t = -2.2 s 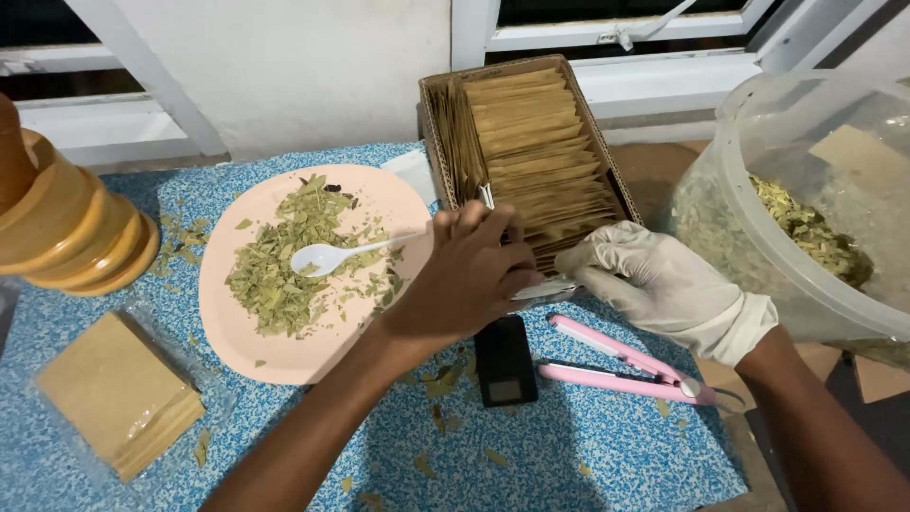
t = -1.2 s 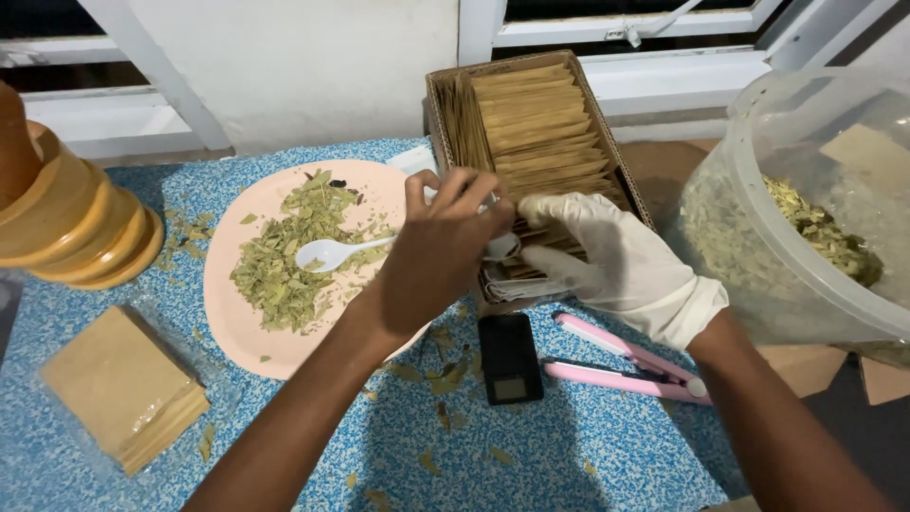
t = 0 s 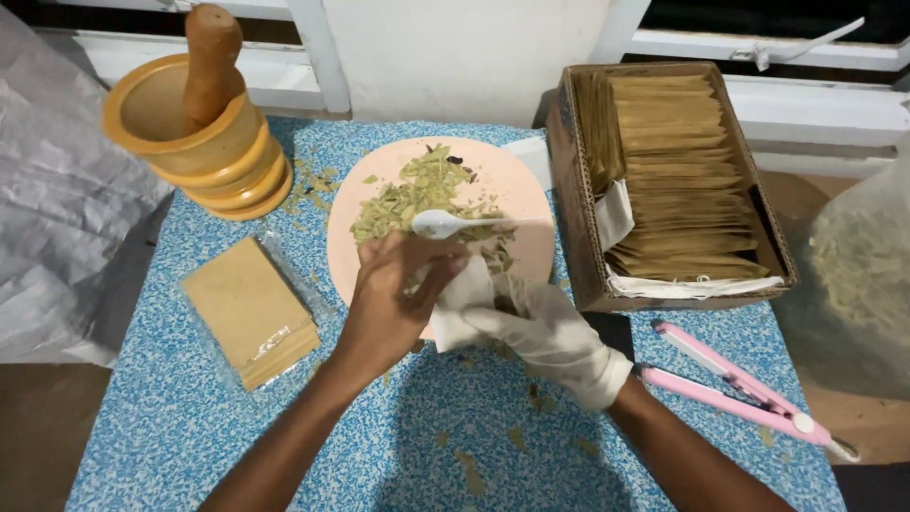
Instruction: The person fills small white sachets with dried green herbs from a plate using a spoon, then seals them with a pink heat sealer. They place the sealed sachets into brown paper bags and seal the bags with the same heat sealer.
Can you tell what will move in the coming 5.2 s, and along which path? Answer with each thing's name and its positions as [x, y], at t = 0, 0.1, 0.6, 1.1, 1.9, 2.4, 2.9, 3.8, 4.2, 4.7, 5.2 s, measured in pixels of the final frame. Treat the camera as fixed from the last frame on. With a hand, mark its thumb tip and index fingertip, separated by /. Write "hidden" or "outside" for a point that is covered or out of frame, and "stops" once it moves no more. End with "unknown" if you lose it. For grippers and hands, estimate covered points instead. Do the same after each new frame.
white herb sachet: [461, 303] [464, 304] [464, 323] [463, 331] [463, 327] [454, 306] [469, 322] [482, 342] [484, 344] [487, 345] [488, 323]
left hand: [457, 267]/[461, 252] [459, 272]/[461, 247] [456, 294]/[455, 292] [459, 303]/[459, 297] [459, 303]/[453, 298] [457, 308]/[456, 293] [460, 295]/[464, 274] [480, 324]/[480, 321] [480, 327]/[481, 320] [471, 320]/[475, 317] [464, 308]/[472, 302]
right hand: [473, 309]/[446, 283] [460, 308]/[444, 287] [476, 334]/[479, 321] [469, 339]/[460, 312] [473, 340]/[467, 312] [458, 357]/[461, 298] [485, 318]/[476, 324] [489, 334]/[484, 323] [487, 338]/[482, 330] [497, 333]/[483, 332] [505, 320]/[502, 307]

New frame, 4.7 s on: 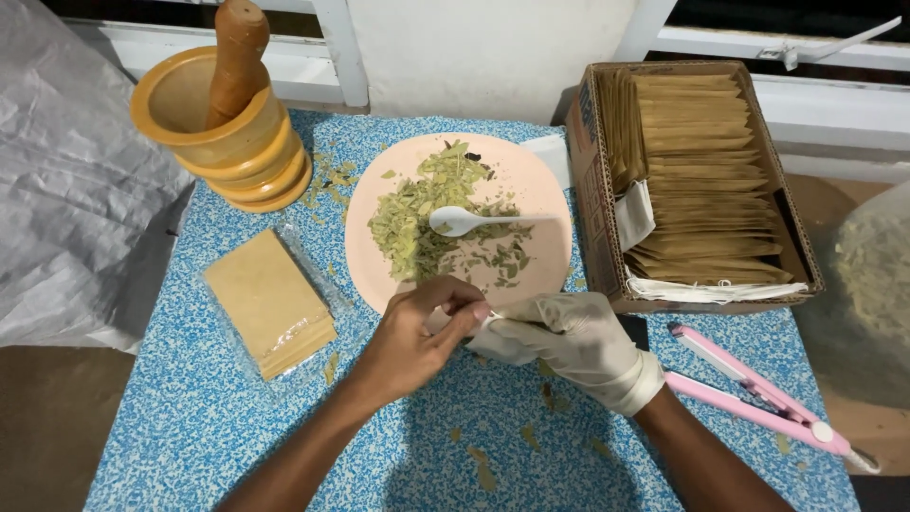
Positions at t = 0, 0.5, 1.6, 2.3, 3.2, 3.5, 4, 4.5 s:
white herb sachet: [496, 338] [498, 316] [504, 331] [506, 336] [505, 309] [497, 301] [495, 298] [492, 294]
pink heat sealer: [755, 397] [755, 397] [755, 397] [755, 397] [755, 397] [755, 397] [755, 397] [731, 399]
left hand: [480, 314]/[484, 311] [473, 301]/[481, 296] [495, 331]/[481, 262] [488, 327]/[487, 324] [485, 309]/[478, 311] [474, 303]/[476, 301] [473, 301]/[472, 298] [470, 298]/[471, 293]
right hand: [506, 326]/[493, 325] [514, 313]/[512, 301] [510, 336]/[500, 327] [497, 321]/[513, 324] [496, 338]/[523, 270] [598, 403]/[624, 310] [692, 415]/[729, 328] [694, 418]/[714, 349]

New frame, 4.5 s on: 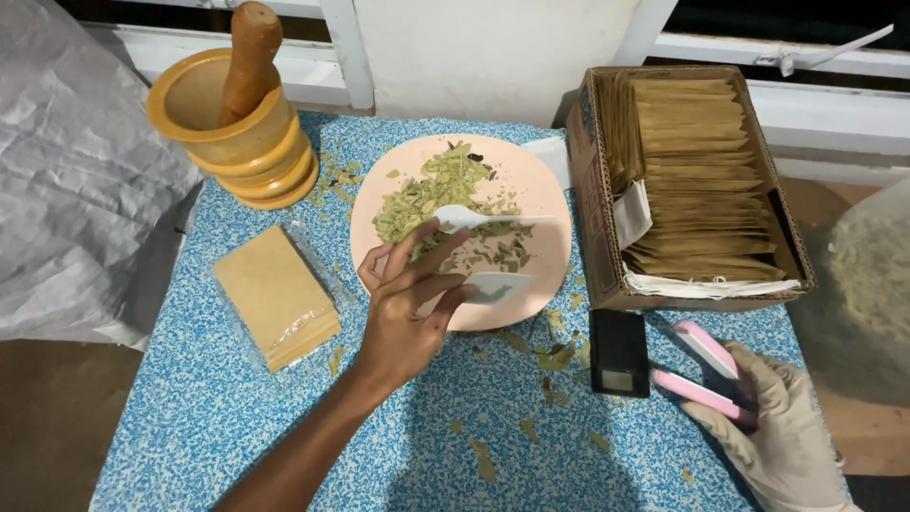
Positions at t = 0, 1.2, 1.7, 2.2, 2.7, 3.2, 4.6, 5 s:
white herb sachet: [493, 289] [481, 313] [498, 302] [489, 312] [488, 315] [488, 316] [493, 323] [491, 324]
pink heat sealer: [721, 384] [525, 289] [542, 300] [551, 304] [551, 303] [552, 303] [541, 310] [541, 311]
left hand: [472, 292]/[473, 288] [480, 302]/[478, 289] [480, 315]/[484, 308] [483, 322]/[489, 315] [486, 321]/[492, 316] [485, 324]/[495, 314] [488, 317]/[482, 314] [486, 320]/[481, 317]
right hand: [690, 414]/[710, 346] [500, 324]/[531, 238] [509, 341]/[523, 273] [509, 331]/[534, 299] [509, 325]/[551, 295] [509, 325]/[547, 307] [528, 333]/[561, 332] [521, 329]/[555, 328]

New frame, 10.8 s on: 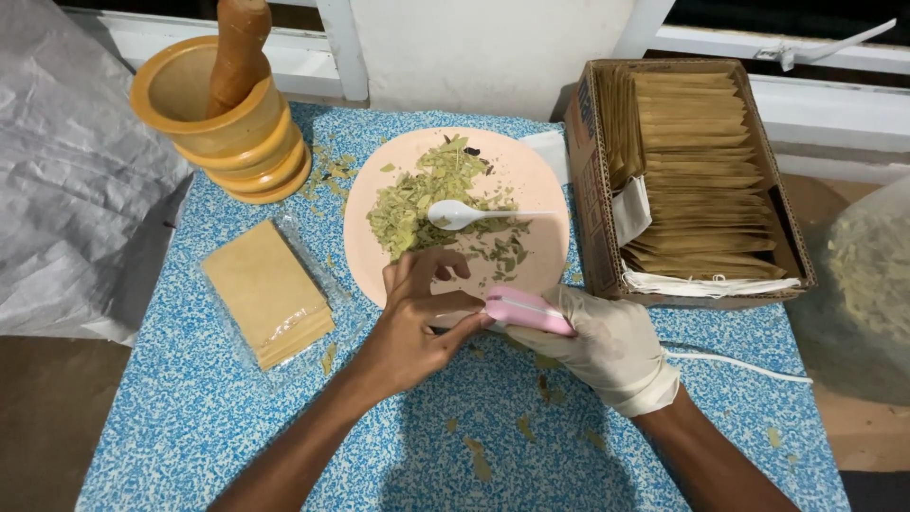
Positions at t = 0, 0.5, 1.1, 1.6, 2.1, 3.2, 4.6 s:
white herb sachet: [491, 323] [491, 323] [488, 322] [495, 323] [499, 300] [502, 296] [481, 282]
pink heat sealer: [543, 314] [544, 314] [542, 314] [548, 311] [685, 371] [713, 377] [741, 396]
left hand: [483, 318]/[478, 317] [488, 317]/[484, 312] [488, 323]/[480, 317] [491, 315]/[479, 310] [483, 312]/[480, 292] stops
right hand: [522, 333]/[555, 325] [510, 331]/[546, 316] [517, 330]/[547, 321] [520, 339]/[552, 323] [648, 413]/[656, 315] [666, 423]/[699, 321] [470, 304]/[468, 274]

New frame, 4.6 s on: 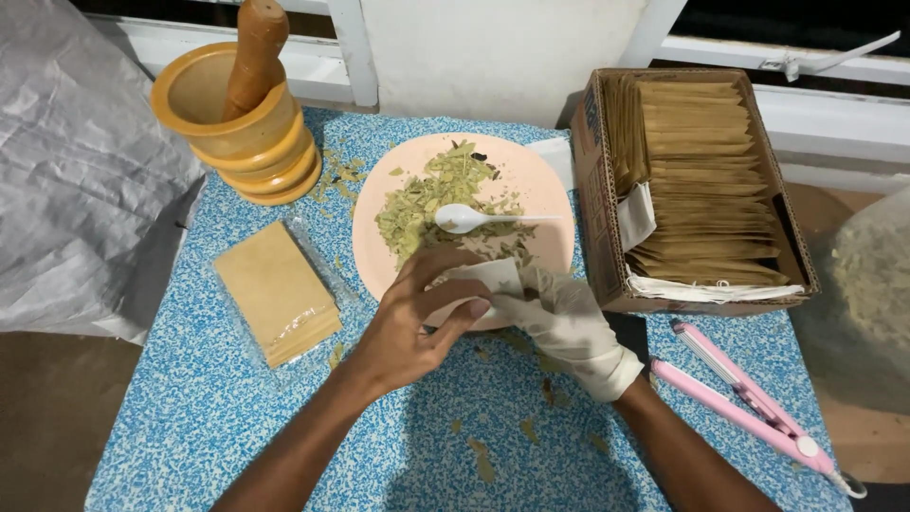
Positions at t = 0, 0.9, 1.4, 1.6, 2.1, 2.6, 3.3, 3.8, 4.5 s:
white herb sachet: [486, 282] [415, 230] [416, 211] [400, 203] [401, 207] [400, 210] [441, 245] [458, 259] [480, 278]
brown paper bag: hidden hidden hidden hidden hidden hidden [441, 356] [516, 335] [498, 328]
left hand: [481, 304]/[487, 291] [411, 242]/[414, 238] [413, 212]/[416, 212] [399, 209]/[404, 211] [397, 215]/[400, 214] [392, 218]/[397, 217] [435, 267]/[446, 247] [483, 296]/[475, 265] [479, 291]/[480, 290]
right hand: [476, 303]/[473, 274] [435, 322]/[437, 310] [330, 338]/[334, 332] [316, 330]/[322, 324] [295, 331]/[304, 323] [301, 332]/[311, 323] [492, 307]/[479, 306] [531, 293]/[510, 288] [507, 298]/[503, 280]

